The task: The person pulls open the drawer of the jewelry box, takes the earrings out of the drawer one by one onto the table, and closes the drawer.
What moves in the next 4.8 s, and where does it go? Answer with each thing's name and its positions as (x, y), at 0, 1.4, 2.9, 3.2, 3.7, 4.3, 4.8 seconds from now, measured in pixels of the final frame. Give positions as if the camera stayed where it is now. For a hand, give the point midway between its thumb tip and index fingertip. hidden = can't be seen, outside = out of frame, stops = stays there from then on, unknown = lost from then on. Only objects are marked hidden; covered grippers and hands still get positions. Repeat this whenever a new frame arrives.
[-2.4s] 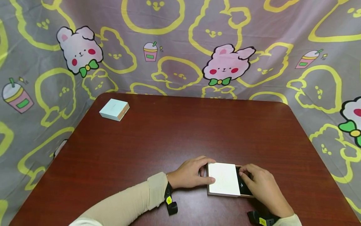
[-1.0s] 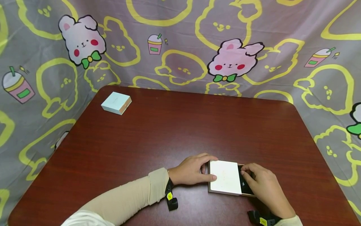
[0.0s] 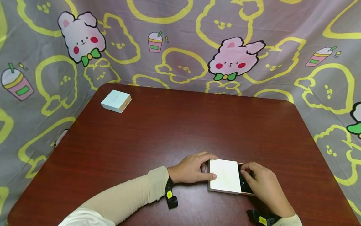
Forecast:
small silver star earring: hidden hidden (251, 168) (253, 167) (258, 168) (262, 171) (262, 172)
right hand: (242, 173) (242, 172) (250, 165) (254, 164) (260, 164) (264, 167) (265, 168)

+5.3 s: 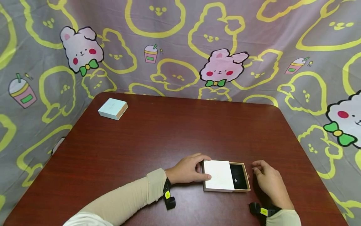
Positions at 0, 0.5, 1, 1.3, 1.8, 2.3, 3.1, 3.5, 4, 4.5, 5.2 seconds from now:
right hand: (255, 167) (256, 167) (259, 166) (261, 167) (253, 168) (247, 169) (236, 179) (234, 181) (235, 183) (237, 183) (238, 181)

